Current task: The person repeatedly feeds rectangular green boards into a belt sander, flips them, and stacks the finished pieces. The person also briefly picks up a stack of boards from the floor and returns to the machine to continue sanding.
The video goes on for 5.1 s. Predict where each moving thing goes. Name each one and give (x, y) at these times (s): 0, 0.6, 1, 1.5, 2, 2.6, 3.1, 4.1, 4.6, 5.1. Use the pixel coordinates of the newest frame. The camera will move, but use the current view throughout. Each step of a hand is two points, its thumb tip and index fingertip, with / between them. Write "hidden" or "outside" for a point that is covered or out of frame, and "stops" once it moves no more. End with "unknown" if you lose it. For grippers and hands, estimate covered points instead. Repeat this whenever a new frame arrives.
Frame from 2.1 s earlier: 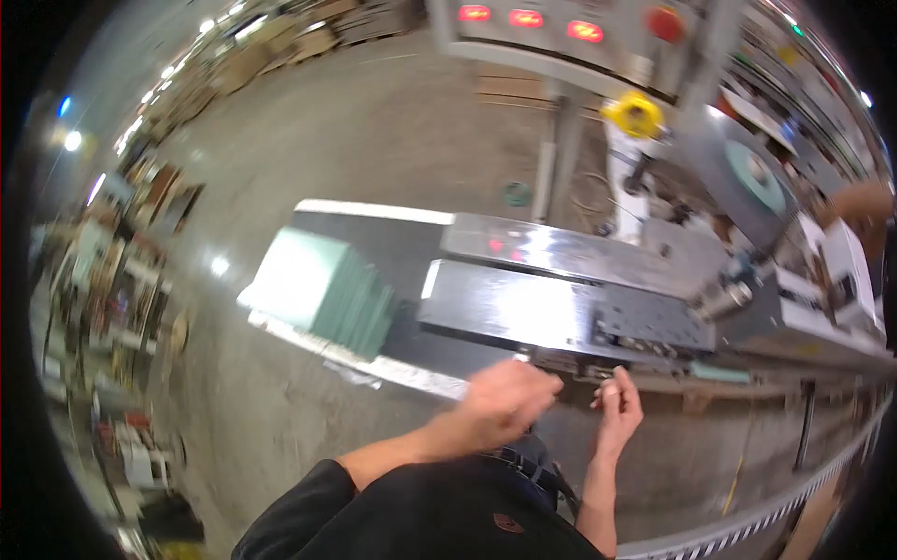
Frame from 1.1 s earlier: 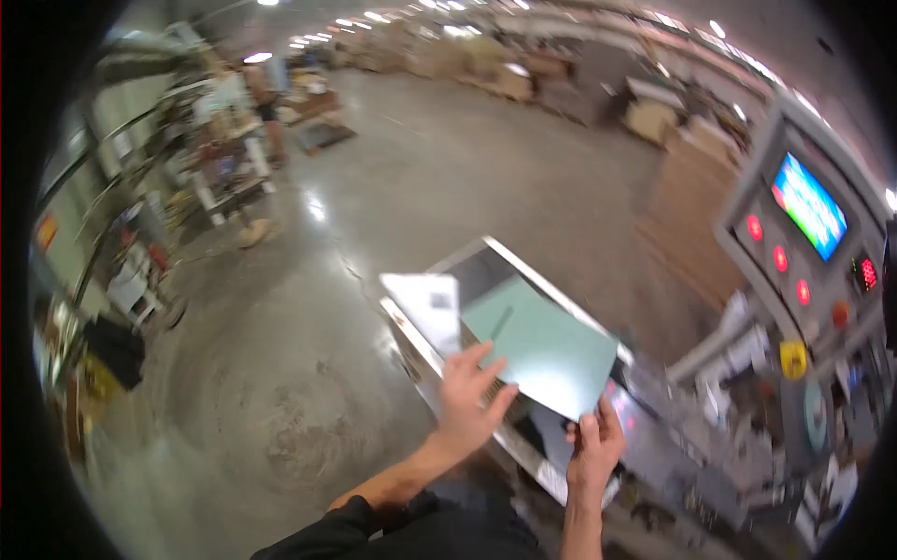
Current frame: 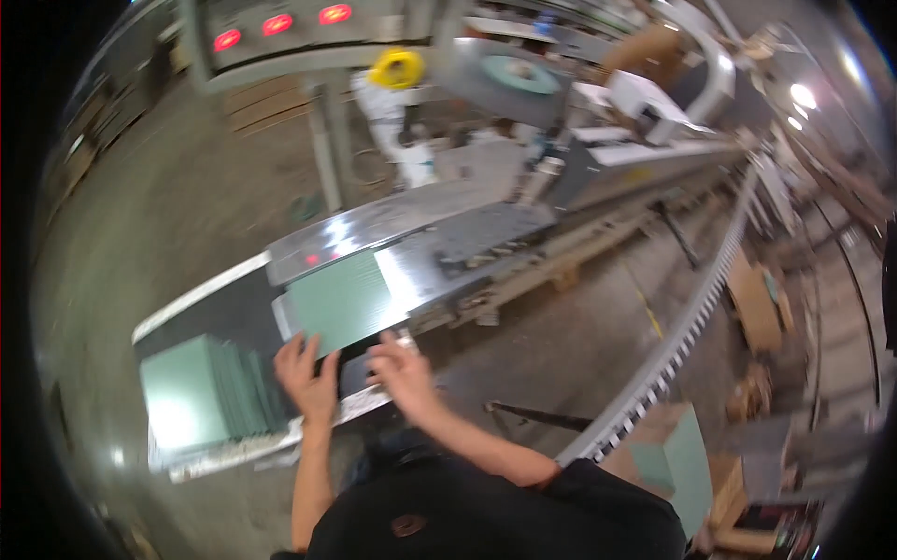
green rectangular board: (345, 300) (383, 285) (443, 266) (528, 254) (578, 235) hidden hidden hidden hidden hidden
green rectangular board: (182, 396) (182, 396) (182, 396) (182, 396) (182, 396) (193, 385) (183, 395) (344, 303) (352, 299) (403, 274)
left hand: (333, 356)/(316, 340) (361, 345)/(350, 327) (423, 319)/(414, 298) (502, 282)/(497, 266) (413, 347)/(414, 326) (185, 432)/(171, 425) (191, 441)/(169, 436) (334, 358)/(319, 341) (324, 358)/(313, 340) (379, 337)/(369, 321)
right hand: (378, 358)/(379, 338) (400, 340)/(399, 328) (461, 311)/(465, 293) (534, 275)/(535, 261) (469, 313)/(463, 299) (249, 398)/(244, 365) (235, 403)/(233, 383) (406, 320)/(411, 312) (374, 358)/(385, 326) (422, 335)/(436, 302)

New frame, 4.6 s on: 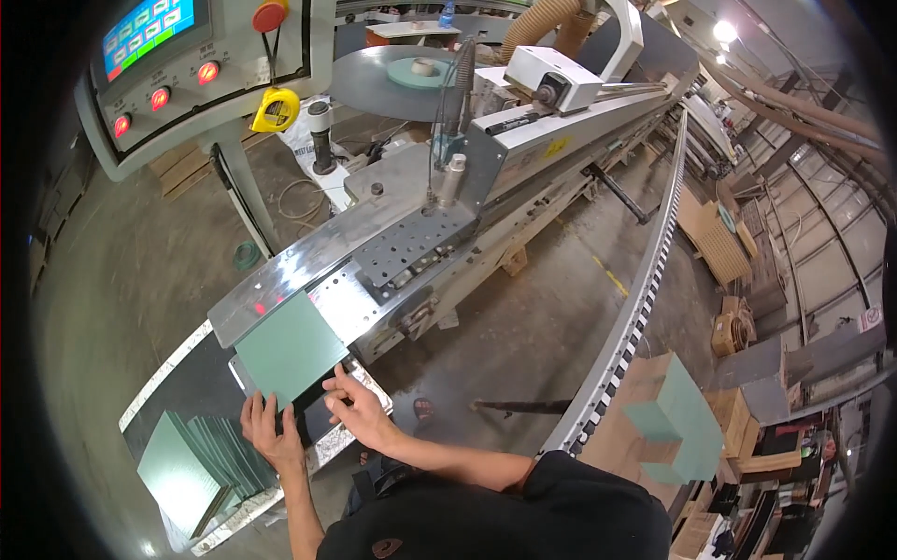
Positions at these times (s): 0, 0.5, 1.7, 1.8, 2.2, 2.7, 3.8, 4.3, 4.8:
green rectangular board: (290, 350) (326, 314) (505, 212) (505, 212) hidden hidden hidden hidden hidden
green rectangular board: (177, 473) (177, 473) (177, 473) (177, 473) (183, 472) (175, 481) (294, 347) (295, 342) (371, 290)
left hand: (286, 410)/(271, 396) (329, 378)/(315, 365) (356, 388)/(355, 372) (254, 434)/(238, 417) (192, 519)/(180, 520) (217, 525)/(198, 526) (292, 404)/(276, 392) (296, 403)/(281, 390) (369, 346)/(355, 330)
right hand: (330, 398)/(333, 364) (369, 364)/(374, 328) (404, 340)/(396, 322) (366, 375)/(354, 357) (233, 461)/(225, 439) (222, 460)/(219, 446) (341, 387)/(342, 365) (333, 387)/(329, 375) (405, 326)/(408, 300)

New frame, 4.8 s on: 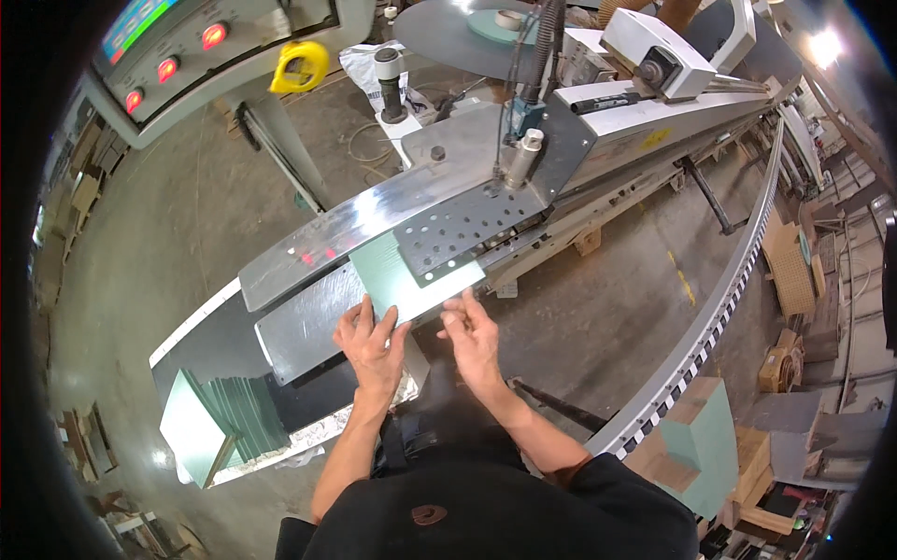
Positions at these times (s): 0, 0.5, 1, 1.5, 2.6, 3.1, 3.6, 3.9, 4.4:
green rectangular board: (412, 276) (528, 241) (582, 229) hidden hidden hidden hidden hidden hidden
green rectangular board: (192, 427) (192, 427) (192, 427) (190, 434) (310, 343) (309, 326) (316, 322) (348, 305) (456, 269)
left hand: (405, 328)/(392, 310) (498, 272)/(489, 255) (314, 401)/(301, 384) (212, 472)/(202, 470) (316, 397)/(299, 386) (305, 378)/(289, 369) (309, 378)/(293, 367) (345, 364)/(328, 349) (440, 310)/(430, 290)
right hand: (448, 313)/(458, 284) (533, 257)/(544, 237) (412, 336)/(403, 317) (227, 425)/(218, 399) (381, 344)/(383, 332) (362, 376)/(362, 353) (342, 381)/(344, 362) (383, 360)/(389, 331) (487, 299)/(491, 272)

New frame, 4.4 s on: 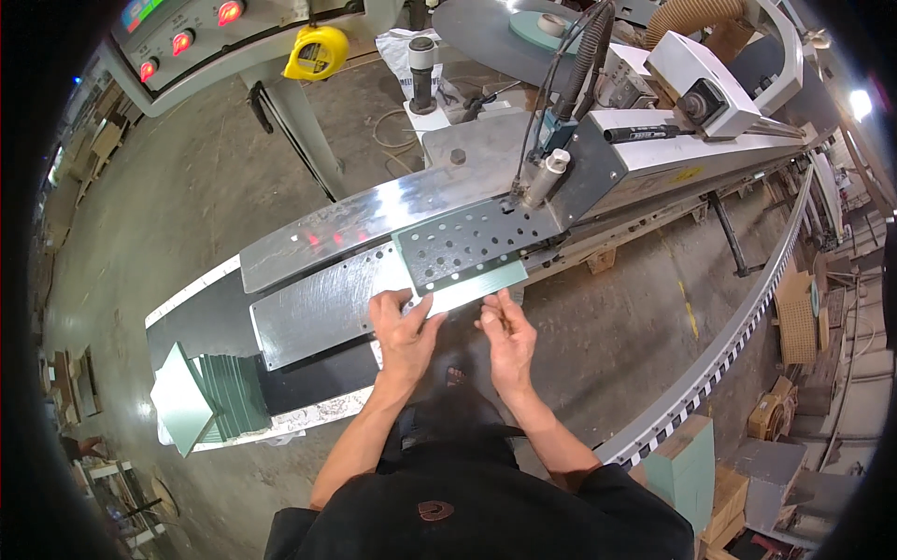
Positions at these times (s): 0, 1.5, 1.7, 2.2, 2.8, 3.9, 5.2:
green rectangular board: (181, 399) (185, 407) (195, 402) (307, 324) (312, 311) (469, 277) hidden
left hand: (438, 318)/(430, 297) (190, 448)/(187, 443) (199, 454)/(193, 446) (292, 373)/(280, 365) (296, 364)/(279, 344) (448, 315)/(439, 293) (200, 432)/(187, 430)
right hand: (488, 315)/(496, 287) (225, 401)/(239, 405) (258, 403)/(268, 407) (378, 334)/(378, 341) (345, 371)/(352, 347) (498, 307)/(510, 280) (234, 405)/(240, 381)

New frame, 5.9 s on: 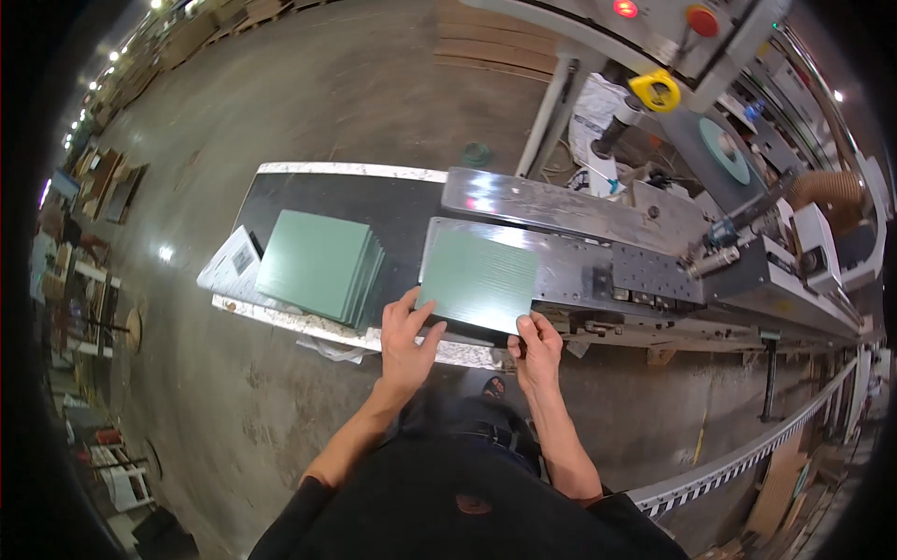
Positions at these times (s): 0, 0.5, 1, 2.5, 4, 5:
green rectangular board: (478, 280) (488, 258) (495, 258) (680, 318) hidden hidden
green rectangular board: (313, 265) (313, 265) (313, 265) (313, 265) (480, 274) (499, 258)
left hand: (440, 326)/(434, 303) (444, 297)/(439, 275) (438, 291)/(435, 267) (648, 331)/(656, 313) (442, 318)/(433, 295) (437, 293)/(436, 268)
right hand: (521, 316)/(517, 311) (511, 323)/(511, 311) (482, 318)/(517, 298) (674, 338)/(687, 332) (530, 306)/(524, 306) (479, 320)/(501, 300)

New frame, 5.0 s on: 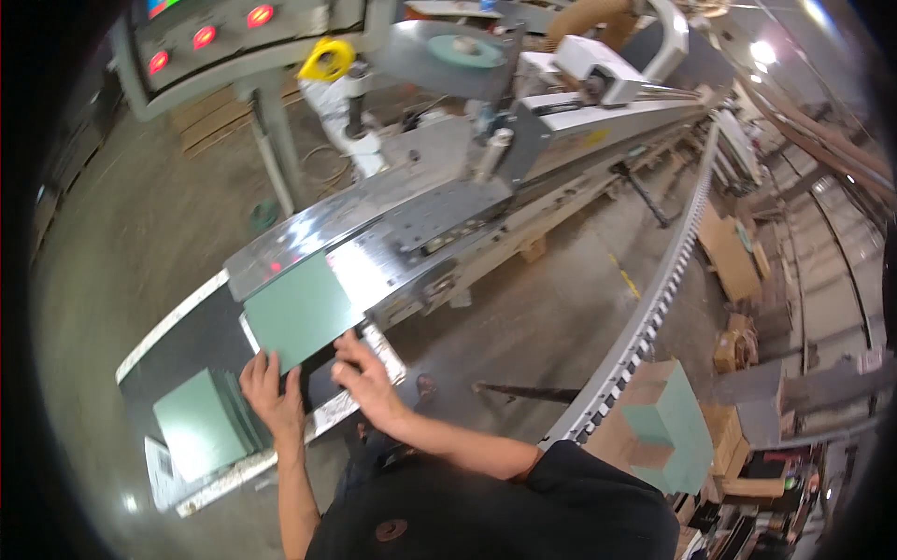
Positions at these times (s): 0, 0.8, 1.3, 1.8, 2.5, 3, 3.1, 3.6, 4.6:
green rectangular board: (301, 311) (431, 245) (509, 216) (544, 207) hidden hidden hidden hidden hidden
green rectangular board: (199, 424) (199, 424) (199, 424) (199, 424) (213, 426) (298, 325) (295, 317) (304, 308) (396, 257)
left hand: (293, 371)/(275, 354) (414, 300)/(402, 278) (478, 258)/(471, 237) (214, 421)/(191, 417) (234, 462)/(212, 461) (309, 378)/(282, 362) (306, 371)/(279, 355) (297, 367)/(275, 351) (392, 310)/(376, 291)
right hand: (337, 366)/(342, 334) (459, 284)/(463, 259) (513, 241)/(520, 226) (371, 358)/(360, 347) (264, 410)/(262, 394) (361, 314)/(361, 307) (368, 312)/(366, 308) (342, 367)/(346, 335) (427, 302)/(432, 274)

